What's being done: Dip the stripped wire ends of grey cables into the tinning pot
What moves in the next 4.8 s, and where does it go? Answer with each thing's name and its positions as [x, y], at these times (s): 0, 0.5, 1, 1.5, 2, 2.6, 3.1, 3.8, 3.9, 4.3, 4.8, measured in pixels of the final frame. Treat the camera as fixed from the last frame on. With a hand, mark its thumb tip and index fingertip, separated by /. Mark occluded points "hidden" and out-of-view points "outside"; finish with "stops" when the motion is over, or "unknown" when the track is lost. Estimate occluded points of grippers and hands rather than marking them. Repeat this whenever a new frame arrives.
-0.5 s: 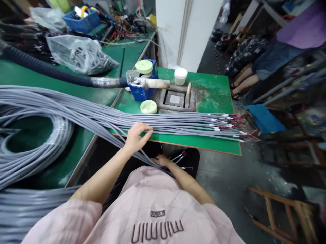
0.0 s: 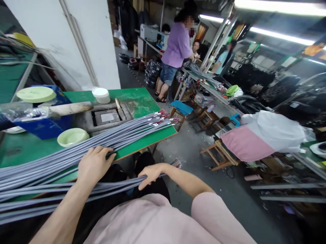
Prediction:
grey cable with stripped ends: hidden [131, 148] [133, 146] [119, 162] [120, 165] [113, 164] [113, 164] [116, 167] [114, 167] [110, 147] [126, 154]
left hand: [114, 153]/[113, 153] [119, 155]/[119, 156] [116, 158]/[116, 163] [101, 153]/[110, 152] [111, 160]/[118, 159] [98, 152]/[101, 153] [101, 150]/[102, 151] [108, 159]/[109, 156] [106, 158]/[106, 156] [76, 153]/[78, 153] [85, 155]/[89, 155]
right hand: [138, 191]/[145, 186] [132, 195]/[133, 189] [156, 123]/[154, 125] [130, 172]/[126, 172] [120, 167]/[120, 175] [116, 166]/[116, 170] [114, 167]/[114, 170] [108, 154]/[113, 159] [106, 154]/[111, 157] [81, 131]/[90, 135] [73, 131]/[77, 134]

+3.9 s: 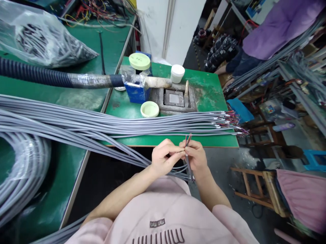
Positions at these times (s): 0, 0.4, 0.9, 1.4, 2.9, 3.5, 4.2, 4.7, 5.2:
grey cable with stripped ends: [189, 167] [191, 143] [187, 148] [184, 148] [187, 148] [189, 146] [197, 141] stops
left hand: [184, 152]/[186, 151] [160, 132]/[159, 131] [159, 133]/[160, 133] [158, 132]/[159, 133] [138, 121]/[139, 119] stops
right hand: [184, 148]/[182, 149] [172, 115]/[175, 121] [153, 105]/[155, 108] [150, 102]/[156, 108] [149, 105]/[152, 109] [159, 99]/[165, 105] [180, 94]/[181, 98] stops

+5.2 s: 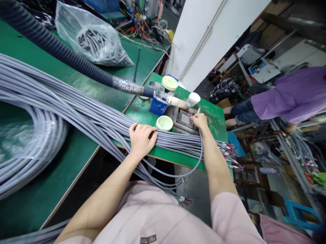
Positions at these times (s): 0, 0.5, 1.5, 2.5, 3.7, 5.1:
grey cable with stripped ends: [198, 164] [197, 164] [180, 172] [181, 176] [179, 177] [202, 161]
left hand: [157, 132]/[157, 131] [157, 132]/[157, 130] [176, 150]/[174, 146] [182, 162]/[182, 163] [181, 163]/[178, 164] [154, 137]/[155, 133]
right hand: [191, 117]/[191, 120] [190, 118]/[190, 120] [175, 145]/[176, 154] [187, 157]/[183, 157] [187, 152]/[183, 156] [174, 116]/[172, 117]

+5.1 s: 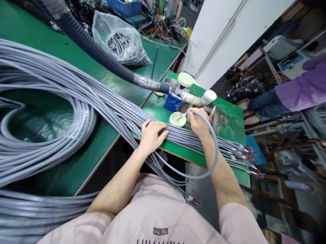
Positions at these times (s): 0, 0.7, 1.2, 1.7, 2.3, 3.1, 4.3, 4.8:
grey cable with stripped ends: [216, 159] [228, 155] [218, 150] [222, 152] [203, 179] [197, 182] [193, 180] [199, 182]
left hand: [168, 131]/[168, 127] [168, 130]/[169, 127] [168, 130]/[168, 127] [168, 129]/[169, 127] [197, 152]/[197, 155] [195, 153]/[190, 162] [197, 157]/[188, 167] [195, 149]/[189, 154]
right hand: [188, 111]/[186, 113] [212, 109]/[209, 110] [212, 109]/[210, 110] [213, 111]/[211, 112] [194, 168]/[196, 164] [188, 172]/[192, 166] [192, 165]/[187, 173] [195, 163]/[190, 171]

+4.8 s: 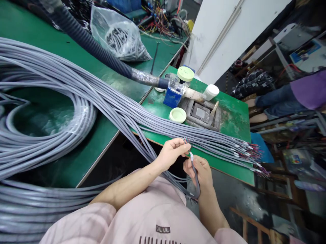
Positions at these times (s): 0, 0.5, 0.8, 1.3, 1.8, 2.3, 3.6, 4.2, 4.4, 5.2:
grey cable with stripped ends: [197, 178] [196, 178] [191, 164] [194, 158] [207, 167] [202, 157] [211, 155] [209, 156] [211, 156] [195, 171]
left hand: [193, 145]/[187, 150] [192, 143]/[185, 148] [191, 143]/[185, 147] [191, 145]/[186, 148] [178, 130]/[178, 126] [172, 124]/[171, 123] [171, 124]/[171, 123] [171, 124]/[171, 122] [171, 124]/[171, 123] [193, 147]/[187, 153]
right hand: [193, 159]/[188, 167] [192, 158]/[188, 166] [187, 160]/[190, 152] [190, 156]/[188, 145] [195, 130]/[193, 123] [183, 117]/[182, 113] [206, 114]/[206, 112] [204, 115]/[204, 113] [205, 117]/[206, 110] [187, 158]/[193, 139]

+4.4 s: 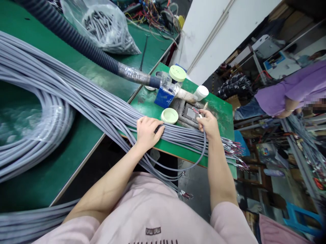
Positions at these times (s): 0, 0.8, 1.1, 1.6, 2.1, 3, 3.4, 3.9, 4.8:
grey cable with stripped ends: [202, 156] [189, 174] [189, 177] [190, 179] [191, 179] [191, 181] [192, 182] [213, 198] [167, 175]
left hand: [164, 126]/[164, 124] [187, 150]/[181, 155] [188, 150]/[182, 156] [188, 151]/[184, 154] [189, 151]/[183, 154] [187, 151]/[183, 155] [188, 152]/[185, 153] [190, 155]/[188, 156] [184, 142]/[184, 141]
right hand: [196, 119]/[197, 111] [181, 161]/[185, 141] [182, 161]/[187, 142] [185, 160]/[190, 142] [186, 160]/[191, 143] [185, 161]/[188, 144] [186, 161]/[188, 145] [219, 176]/[216, 166] [173, 180]/[168, 172]

